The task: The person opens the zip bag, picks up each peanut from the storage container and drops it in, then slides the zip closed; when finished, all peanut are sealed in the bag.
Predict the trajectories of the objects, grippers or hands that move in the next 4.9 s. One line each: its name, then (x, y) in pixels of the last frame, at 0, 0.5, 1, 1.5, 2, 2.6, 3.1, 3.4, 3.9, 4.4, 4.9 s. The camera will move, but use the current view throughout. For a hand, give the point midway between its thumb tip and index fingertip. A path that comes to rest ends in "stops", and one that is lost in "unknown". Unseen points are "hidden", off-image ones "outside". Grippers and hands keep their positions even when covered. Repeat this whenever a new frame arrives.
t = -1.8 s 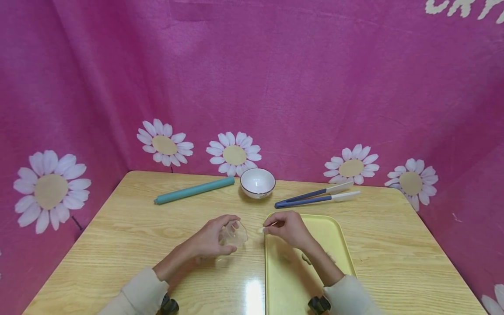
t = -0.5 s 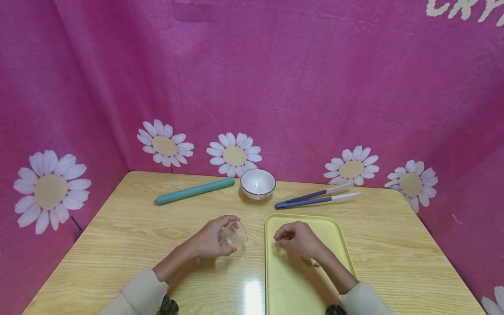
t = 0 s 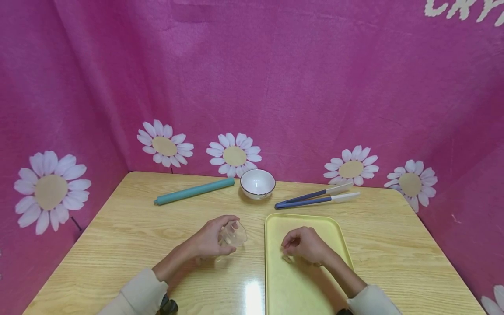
peanut in shell: (287, 259) (284, 257) (277, 242) (256, 234) (236, 233) hidden hidden hidden hidden hidden hidden
peanut in shell: (306, 260) (306, 260) (306, 260) (306, 260) (306, 260) (306, 260) (306, 260) (306, 260) (304, 258) (296, 247) (267, 229)
right hand: (285, 246) (286, 251) (280, 237) (257, 228) (242, 230) (263, 232) (293, 238) (303, 247) (304, 253) (296, 241) (268, 226)

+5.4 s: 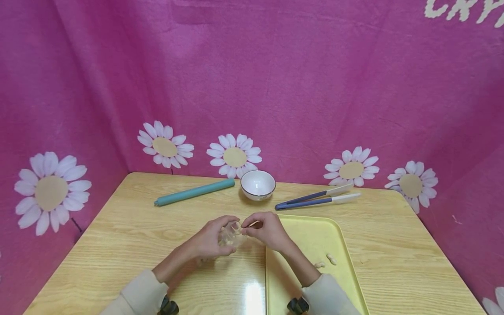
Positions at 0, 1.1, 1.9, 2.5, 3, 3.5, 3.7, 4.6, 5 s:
peanut in shell: (319, 265) (319, 265) (319, 265) (317, 264) (308, 254) (284, 238) (277, 236) hidden hidden
right hand: (245, 226) (275, 231) (311, 247) (317, 260) (309, 249) (286, 235) (278, 232) (247, 228) (269, 229)

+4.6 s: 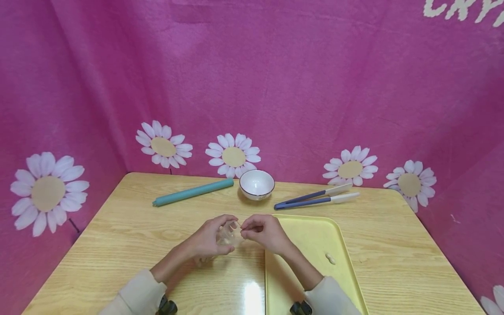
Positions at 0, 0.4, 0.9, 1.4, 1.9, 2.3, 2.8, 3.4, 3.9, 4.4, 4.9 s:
peanut in shell: (331, 258) (331, 258) (331, 258) (331, 258) (328, 257) (322, 248) (295, 234) (251, 229) (234, 231) hidden hidden
right hand: (246, 228) (268, 229) (299, 234) (320, 244) (326, 253) (321, 244) (296, 232) (257, 226) (240, 228) (241, 236) (246, 237)

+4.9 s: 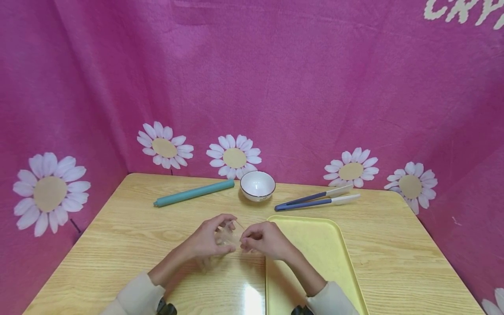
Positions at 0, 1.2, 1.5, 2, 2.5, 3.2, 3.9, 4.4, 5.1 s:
clear zip bag: (224, 241) (237, 243) stops
left hand: (240, 229) (226, 222) (226, 221) (227, 219) (230, 220) (235, 221) (240, 224) (235, 224) (223, 222)
right hand: (246, 238) (258, 227) (254, 224) (256, 223) (252, 221) (246, 223) (243, 225) (247, 225) (258, 224)

